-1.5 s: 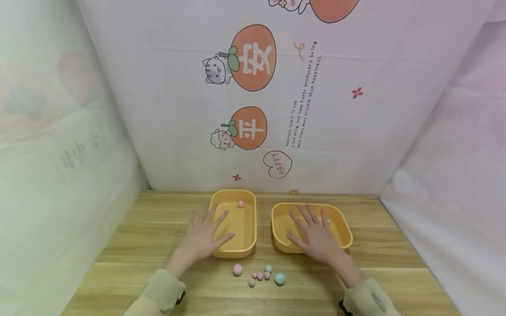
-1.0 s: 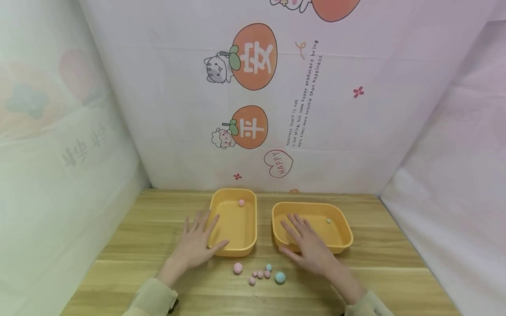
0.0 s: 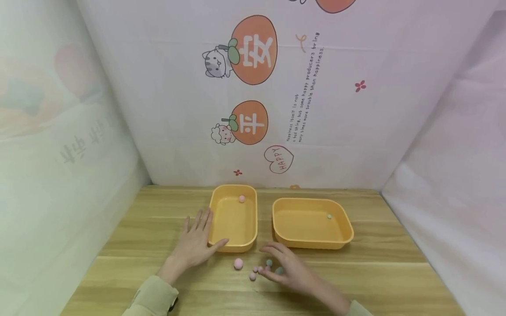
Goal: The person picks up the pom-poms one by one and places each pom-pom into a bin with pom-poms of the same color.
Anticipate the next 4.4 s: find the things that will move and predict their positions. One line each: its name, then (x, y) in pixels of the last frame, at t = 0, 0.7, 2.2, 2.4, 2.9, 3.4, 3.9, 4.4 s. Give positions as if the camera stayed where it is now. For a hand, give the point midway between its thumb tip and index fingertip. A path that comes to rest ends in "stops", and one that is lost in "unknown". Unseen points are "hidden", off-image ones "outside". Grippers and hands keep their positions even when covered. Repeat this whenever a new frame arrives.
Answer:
large pink pom-pom: (239, 263) (239, 263) (237, 263) (238, 264) (239, 264) (245, 261) (250, 256) (255, 244)
right hand: (265, 261) (254, 263) (240, 263) (240, 263) (241, 265) (248, 263) (253, 258) (258, 246)

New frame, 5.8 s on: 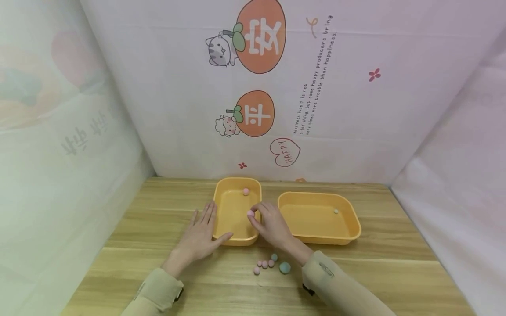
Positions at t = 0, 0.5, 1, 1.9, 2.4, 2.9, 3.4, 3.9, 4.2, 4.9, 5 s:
large pink pom-pom: (251, 214) (247, 207) (244, 199) stops
right hand: (254, 215) (251, 208) (248, 199) (248, 195) (250, 196) (255, 205) (262, 218) (267, 231) (271, 238) (279, 254) (278, 256)

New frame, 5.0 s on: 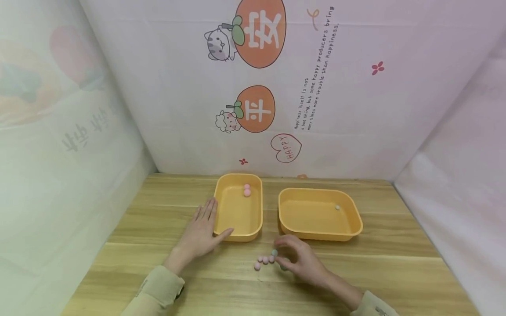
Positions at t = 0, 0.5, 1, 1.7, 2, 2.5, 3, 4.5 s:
small pink pom-pom: (271, 259) (271, 259) (271, 259) (271, 257) (271, 255) (270, 250) (270, 246) (253, 222)
right hand: (279, 253) (275, 257) (274, 258) (273, 259) (273, 257) (273, 250) (273, 246) (256, 224)

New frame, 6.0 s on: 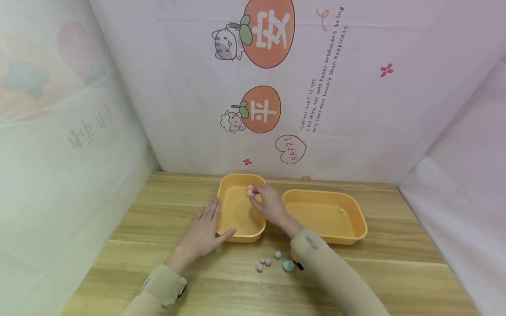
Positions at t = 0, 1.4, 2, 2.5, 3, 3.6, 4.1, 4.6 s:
small pink pom-pom: (251, 195) (248, 211) stops
right hand: (256, 196) (257, 210) (265, 234) (271, 250) (272, 257) (271, 261) (271, 264) (271, 257)

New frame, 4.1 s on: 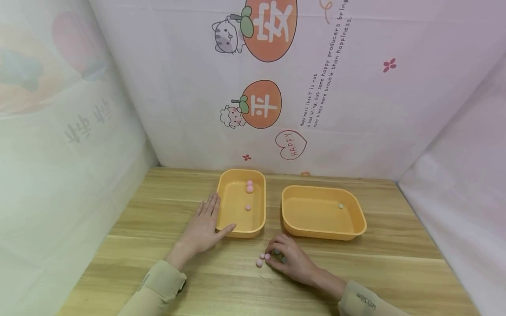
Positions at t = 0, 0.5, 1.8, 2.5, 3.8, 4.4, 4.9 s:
small pink pom-pom: (267, 255) (267, 251) (265, 227) (262, 208) (252, 192) stops
right hand: (271, 260) (271, 254) (268, 229) (266, 209) (256, 194) stops

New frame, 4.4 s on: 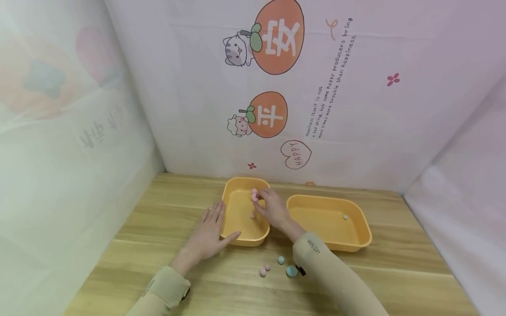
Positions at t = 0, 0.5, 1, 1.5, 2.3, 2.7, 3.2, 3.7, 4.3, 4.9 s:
right hand: (260, 202) (259, 201) (262, 205) (273, 220) (277, 250) (274, 262) (273, 267) stops

